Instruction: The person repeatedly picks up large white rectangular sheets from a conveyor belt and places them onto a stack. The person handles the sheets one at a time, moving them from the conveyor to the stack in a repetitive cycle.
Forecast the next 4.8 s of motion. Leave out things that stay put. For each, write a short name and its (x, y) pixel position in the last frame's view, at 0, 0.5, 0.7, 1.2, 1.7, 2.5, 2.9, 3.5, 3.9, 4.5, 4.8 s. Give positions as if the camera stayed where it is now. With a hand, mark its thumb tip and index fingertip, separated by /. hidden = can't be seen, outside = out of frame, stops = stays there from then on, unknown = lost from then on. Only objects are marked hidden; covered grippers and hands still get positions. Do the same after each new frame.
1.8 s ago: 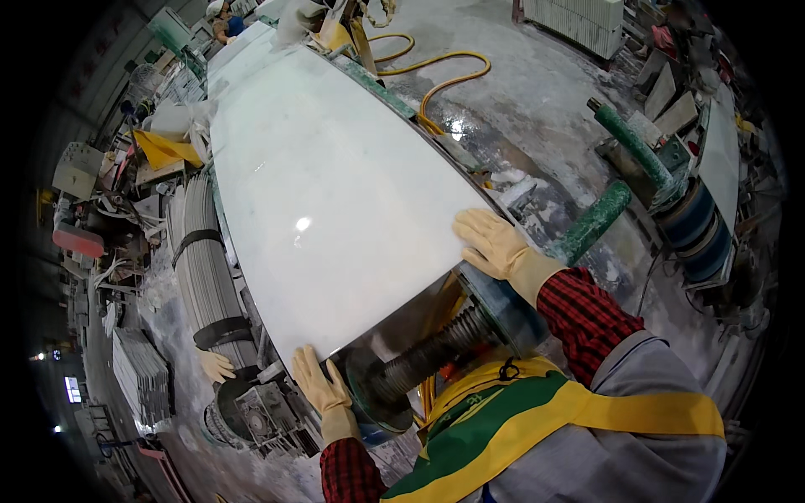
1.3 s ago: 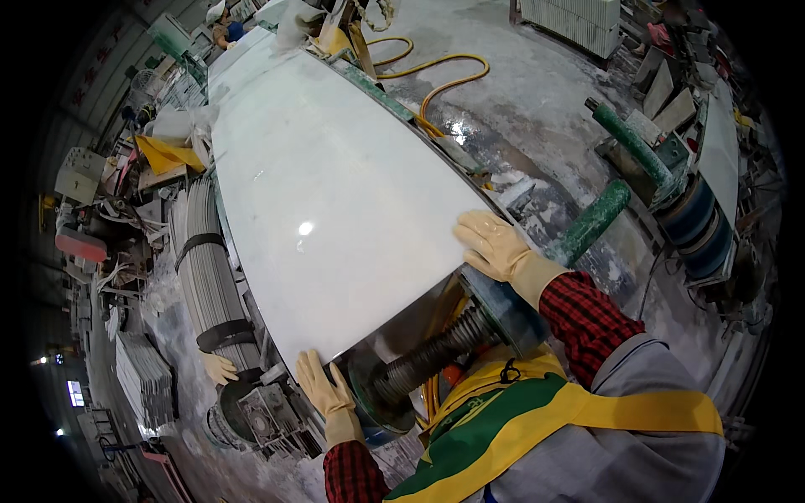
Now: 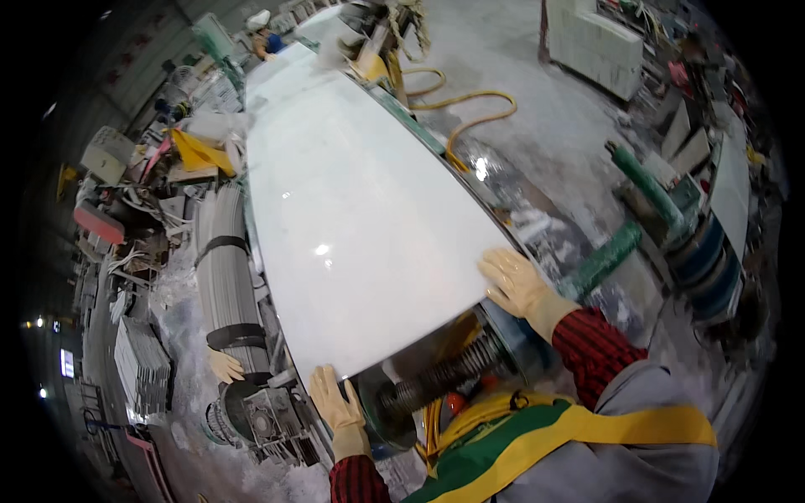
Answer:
left hand: (346, 384)/(328, 368) (354, 380)/(333, 367) (354, 382)/(334, 369) (356, 381)/(335, 369) (356, 386)/(336, 372) (359, 391)/(336, 378) (359, 392)/(337, 380) (360, 395)/(339, 384) (360, 395)/(341, 384) (333, 378)/(320, 364) (334, 383)/(319, 367)
right hand: (491, 290)/(484, 264) (493, 289)/(486, 265) (494, 292)/(487, 267) (496, 290)/(489, 266) (497, 294)/(491, 270) (498, 299)/(492, 275) (499, 301)/(493, 277) (501, 305)/(496, 280) (505, 304)/(500, 280) (500, 310)/(496, 286) (501, 314)/(496, 288)

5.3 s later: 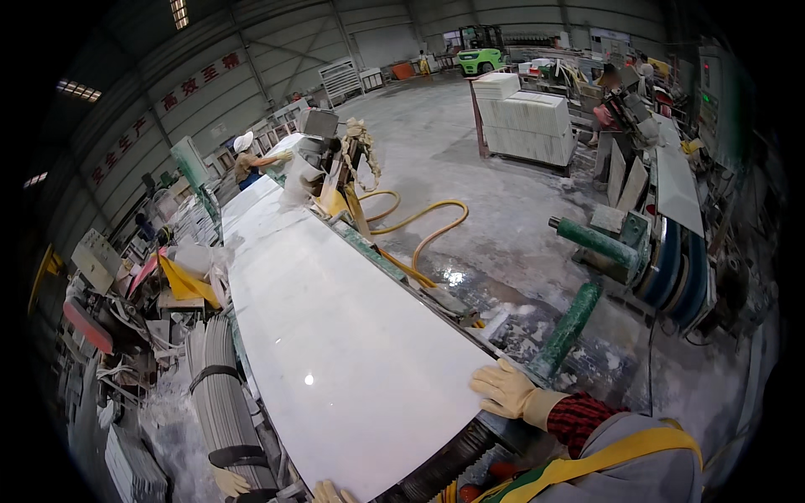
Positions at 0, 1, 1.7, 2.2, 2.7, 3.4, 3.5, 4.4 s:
white rectangular stone slab: (370, 394) (373, 402) (375, 403) (379, 410) (379, 414) (384, 415) (385, 416) (397, 422)
left hand: (341, 493)/(325, 481) (344, 499)/(329, 486) (349, 498)/(331, 488) (353, 501)/(336, 491) outside/(338, 494) outside/(338, 496) outside/(337, 495) outside/(390, 501)
right hand: (483, 405)/(474, 384) (488, 407)/(480, 387) (491, 408)/(483, 389) (496, 409)/(486, 390) (498, 409)/(488, 392) (501, 411)/(491, 393) (500, 412)/(491, 393) (438, 446)/(435, 446)

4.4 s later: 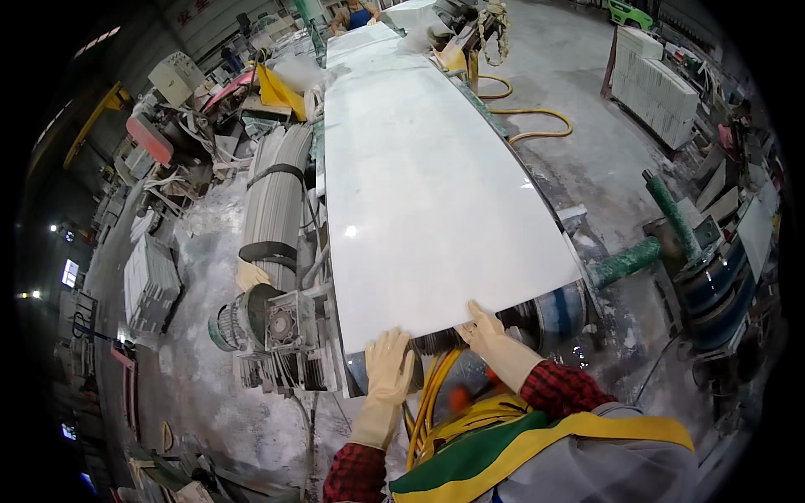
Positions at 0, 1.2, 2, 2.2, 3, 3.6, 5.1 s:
white rectangular stone slab: (449, 258) (517, 324) (699, 301) (698, 314) (720, 292) (732, 276) (738, 267)
left hand: (410, 355)/(405, 335) (427, 308)/(416, 303) (653, 271)/(645, 283) (666, 281)/(659, 290) (695, 265)/(687, 272) (693, 268)/(684, 277) (680, 250)/(670, 249)
right hand: (471, 302)/(466, 303) (490, 397)/(487, 390) (710, 330)/(704, 333) (707, 342)/(700, 348) (716, 342)/(708, 342) (708, 339)/(695, 348) (746, 299)/(749, 294)

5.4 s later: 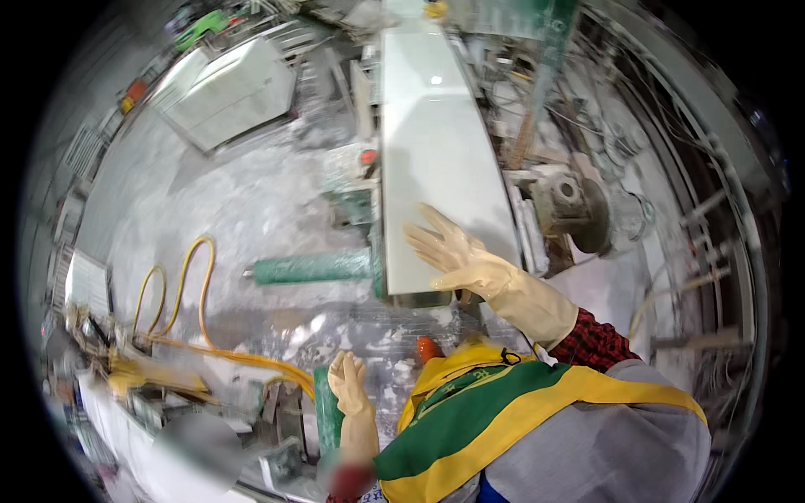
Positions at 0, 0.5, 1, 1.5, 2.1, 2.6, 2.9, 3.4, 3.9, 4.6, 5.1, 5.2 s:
left hand: (345, 358)/(341, 354) (388, 499)/(385, 496) outside outside outside outside outside stops
right hand: (437, 293)/(417, 209) (416, 454)/(331, 398) outside outside (283, 499)/(263, 490) (289, 502)/(267, 494) (289, 502)/(267, 496) stops

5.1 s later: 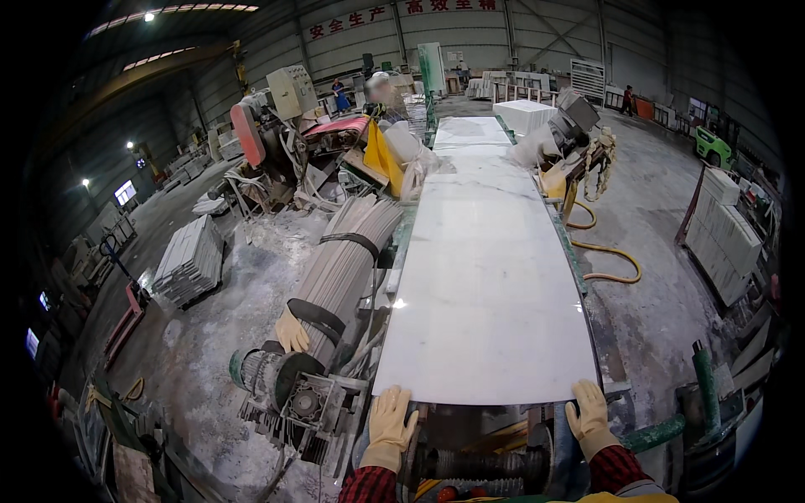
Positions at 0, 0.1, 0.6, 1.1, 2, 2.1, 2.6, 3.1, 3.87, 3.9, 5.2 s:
left hand: (416, 413)/(407, 391) (416, 414)/(407, 392) (415, 416)/(406, 394) (414, 418)/(405, 397) (402, 416)/(393, 395) (403, 417)/(393, 395) (402, 421)/(393, 400) stops
right hand: (570, 406)/(577, 386) (570, 407)/(577, 386) (570, 409)/(577, 389) (569, 411)/(576, 393) (557, 412)/(565, 394) (557, 412)/(565, 394) (558, 415)/(567, 397) (559, 417)/(569, 400) (557, 418)/(566, 401) (557, 418)/(567, 401) (558, 424)/(568, 407)

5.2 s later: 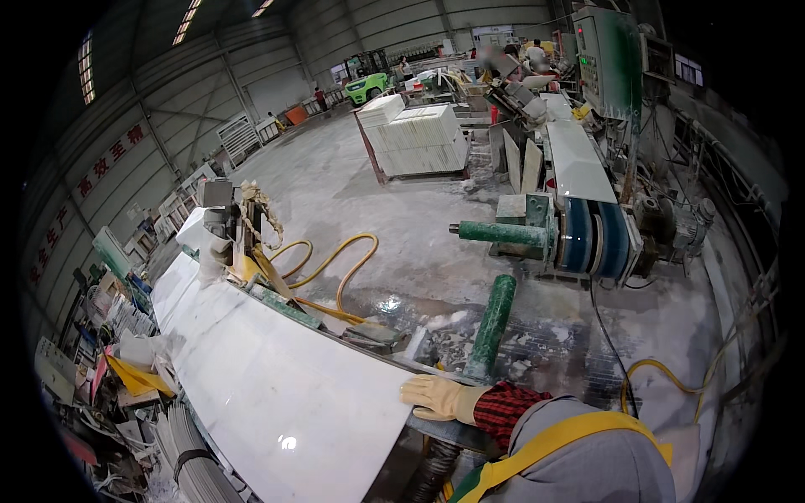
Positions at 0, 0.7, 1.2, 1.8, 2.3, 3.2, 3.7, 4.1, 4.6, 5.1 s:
right hand: (416, 411)/(403, 397) (420, 412)/(407, 399) (423, 413)/(410, 398) (426, 413)/(412, 398) (428, 414)/(415, 399) (431, 418)/(417, 402) (440, 423)/(427, 415) outside outside outside

